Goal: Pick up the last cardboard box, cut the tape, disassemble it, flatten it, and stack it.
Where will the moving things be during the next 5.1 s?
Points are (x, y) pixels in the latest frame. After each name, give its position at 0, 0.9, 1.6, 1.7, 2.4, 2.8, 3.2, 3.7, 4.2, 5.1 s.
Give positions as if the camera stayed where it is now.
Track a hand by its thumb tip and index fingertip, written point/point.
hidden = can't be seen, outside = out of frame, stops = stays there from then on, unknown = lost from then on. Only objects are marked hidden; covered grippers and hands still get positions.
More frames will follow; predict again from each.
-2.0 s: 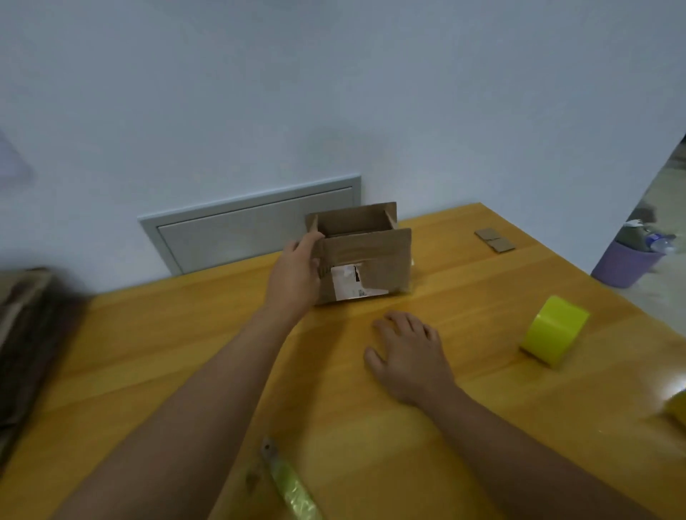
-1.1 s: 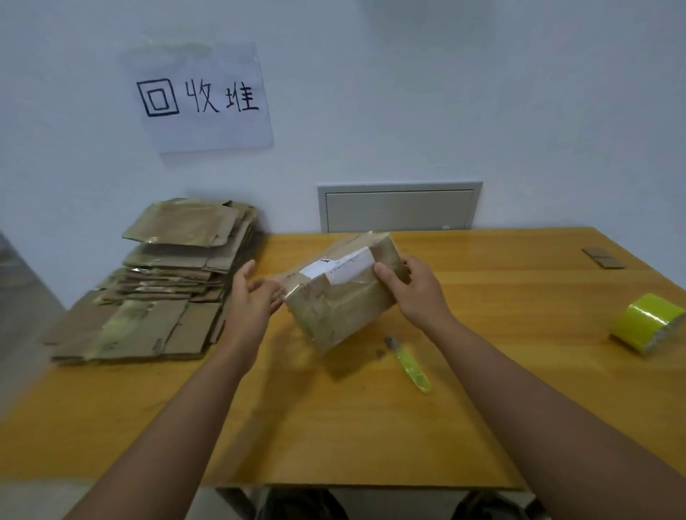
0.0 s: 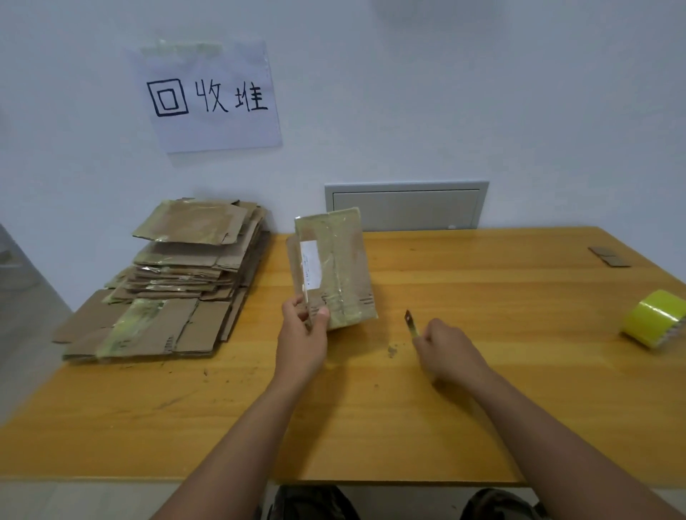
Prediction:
small cardboard box with white label: (332, 269) (377, 306) (404, 320) (405, 319) (389, 314) (385, 314) (382, 314) (379, 315) (372, 315) (378, 318)
yellow utility knife: (416, 335) (426, 310) (438, 294) (434, 301) (410, 291) (401, 286) (396, 289) (396, 297) (398, 319) (458, 356)
left hand: (322, 305)/(306, 296) (367, 283)/(327, 235) (394, 309)/(352, 259) (392, 304)/(351, 253) (381, 291)/(368, 249) (381, 292)/(370, 254) (378, 292)/(367, 255) (374, 292)/(361, 256) (362, 289)/(349, 259) (357, 288)/(343, 262)
right hand: (415, 335)/(429, 344) (428, 298)/(432, 317) (438, 293)/(437, 282) (435, 290)/(425, 277) (404, 294)/(408, 267) (396, 288)/(399, 270) (392, 291)/(395, 273) (393, 293)/(393, 281) (398, 316)/(396, 304) (448, 343)/(441, 344)

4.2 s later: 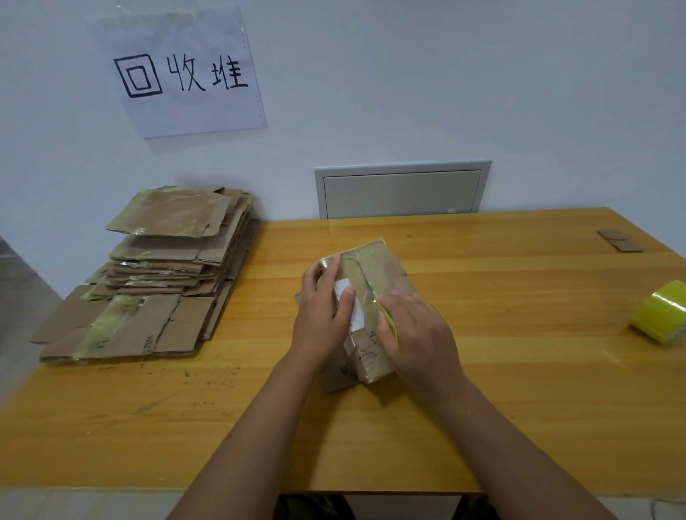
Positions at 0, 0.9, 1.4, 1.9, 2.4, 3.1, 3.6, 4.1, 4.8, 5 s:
small cardboard box with white label: (359, 312) (366, 315) (363, 344) (363, 348) (360, 344) stops
yellow utility knife: (386, 318) (447, 362) (413, 324) (436, 330) (460, 316) (459, 323) (458, 325) (471, 329) (442, 300) (444, 281)
left hand: (347, 285)/(334, 252) (343, 283)/(329, 255) (344, 306)/(322, 290) (382, 323)/(399, 294) (400, 324)/(409, 294) (390, 309)/(404, 290) (391, 306)/(406, 289) (403, 318)/(411, 292) (404, 313)/(413, 293) (405, 312)/(413, 293)
right hand: (385, 315)/(384, 301) (437, 349)/(430, 348) (409, 323)/(405, 306) (429, 331)/(423, 310) (457, 312)/(447, 303) (443, 316)/(434, 327) (451, 319)/(444, 333) (469, 332)/(459, 321) (444, 286)/(441, 290) (445, 269)/(442, 271)

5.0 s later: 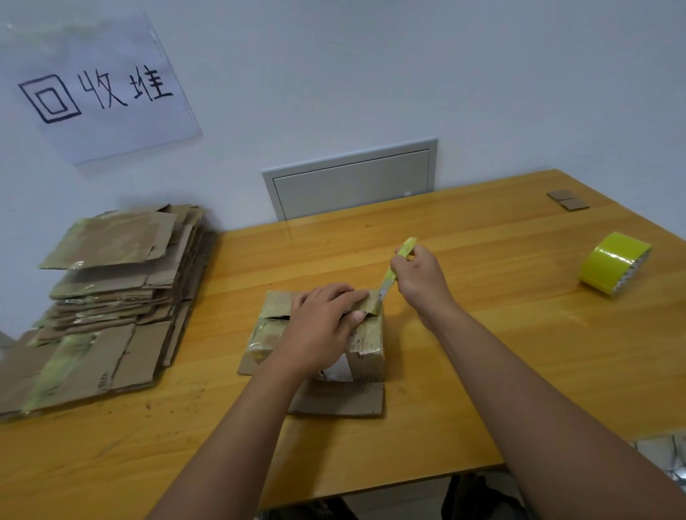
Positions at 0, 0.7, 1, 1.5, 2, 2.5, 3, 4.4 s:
small cardboard box with white label: (319, 344) (317, 345) (316, 346) (316, 345) (316, 346) (317, 345) (317, 347) (332, 351)
yellow utility knife: (397, 268) (422, 312) (403, 317) (417, 323) (418, 323) (409, 320) (412, 321) (367, 357)
left hand: (359, 307)/(366, 285) (358, 303)/(360, 291) (360, 304)/(360, 291) (356, 302)/(348, 292) (381, 344)/(355, 321) (387, 356)/(360, 312) (387, 356)/(362, 312) (341, 315)/(325, 297)
right hand: (396, 255)/(394, 258) (414, 303)/(412, 304) (391, 320)/(396, 298) (413, 318)/(407, 308) (416, 321)/(412, 306) (405, 316)/(398, 305) (413, 317)/(404, 307) (368, 368)/(362, 333)

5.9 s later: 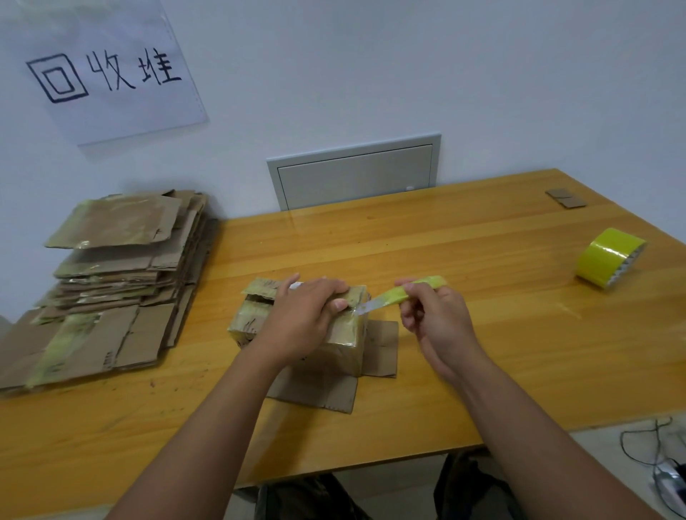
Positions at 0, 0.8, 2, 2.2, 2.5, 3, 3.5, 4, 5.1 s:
small cardboard box with white label: (311, 335) (308, 335) (303, 328) (303, 325) (304, 326) (304, 326) (304, 328) (299, 320) (283, 308)
yellow utility knife: (400, 294) (386, 277) (419, 275) (412, 293) (393, 305) (391, 304) (390, 312) (415, 306) (418, 311)
left hand: (338, 294)/(346, 283) (340, 292)/(348, 283) (330, 286)/(323, 270) (360, 312)/(350, 274) (360, 344)/(342, 312) (359, 345)/(342, 311) (357, 346)/(339, 309) (360, 340)/(340, 276) (318, 350)/(314, 336)
right hand: (405, 287)/(392, 290) (387, 261)/(386, 273) (426, 269)/(415, 268) (404, 285)/(397, 286) (392, 308)/(385, 291) (396, 308)/(383, 298) (396, 318)/(385, 305) (413, 312)/(408, 295) (335, 300)/(331, 286)

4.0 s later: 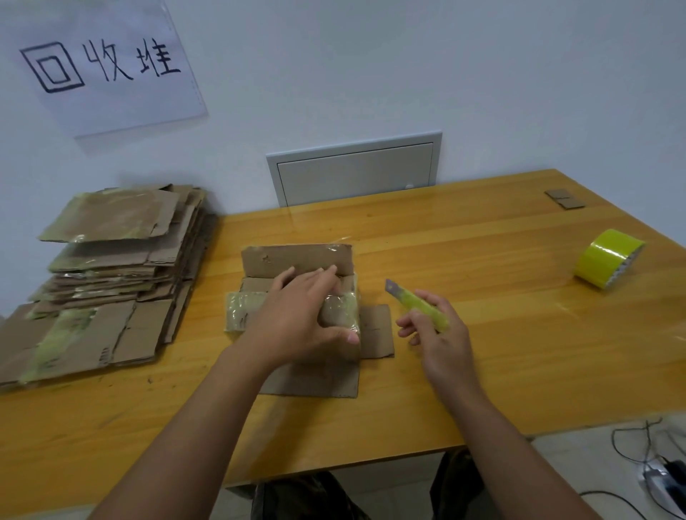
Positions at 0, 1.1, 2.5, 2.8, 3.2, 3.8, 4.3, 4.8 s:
small cardboard box with white label: (300, 317) (283, 305) (279, 278) (292, 325) (290, 329) (291, 333) (289, 327) (276, 352)
left hand: (362, 338)/(341, 273) (320, 348)/(315, 333) (214, 296)/(224, 295) (237, 336)/(243, 315) (268, 346)/(251, 337) (285, 317)/(265, 291) (286, 313)/(270, 294) (284, 303)/(269, 282)
right hand: (414, 310)/(409, 293) (336, 297)/(332, 283) (371, 261)/(352, 248) (358, 320)/(353, 301) (305, 324)/(302, 292) (304, 324)/(303, 293) (300, 317)/(311, 284) (294, 323)/(302, 322)

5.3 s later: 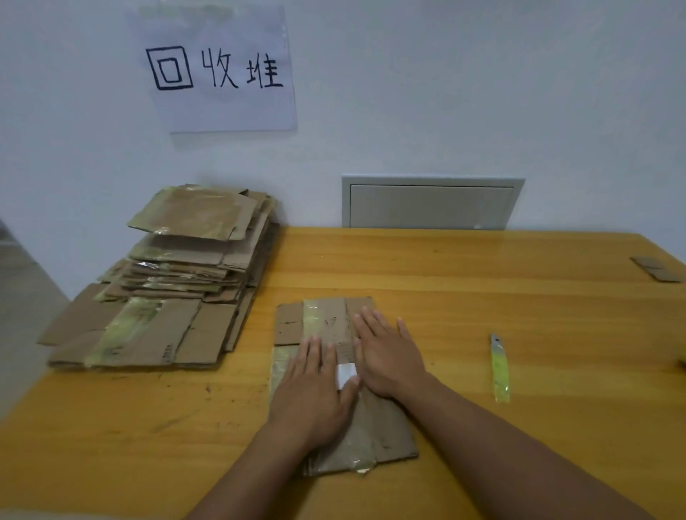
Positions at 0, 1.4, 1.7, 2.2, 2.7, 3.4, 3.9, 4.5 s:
small cardboard box with white label: (338, 383) (334, 377) (330, 376) (331, 344) (279, 279) (192, 217) (191, 213) (204, 228)
left hand: (354, 372)/(329, 333) (348, 415)/(297, 365) (345, 415)/(298, 364) (309, 381)/(257, 336) (246, 349)/(194, 291) (142, 243)/(157, 237) (214, 225)/(210, 205) (234, 246)/(221, 229)
right hand: (355, 336)/(356, 310) (370, 379)/(385, 372) (361, 383)/(360, 374) (375, 372)/(385, 335) (331, 330)/(329, 318) (220, 241)/(226, 245) (271, 296)/(288, 276) (278, 311)/(291, 293)

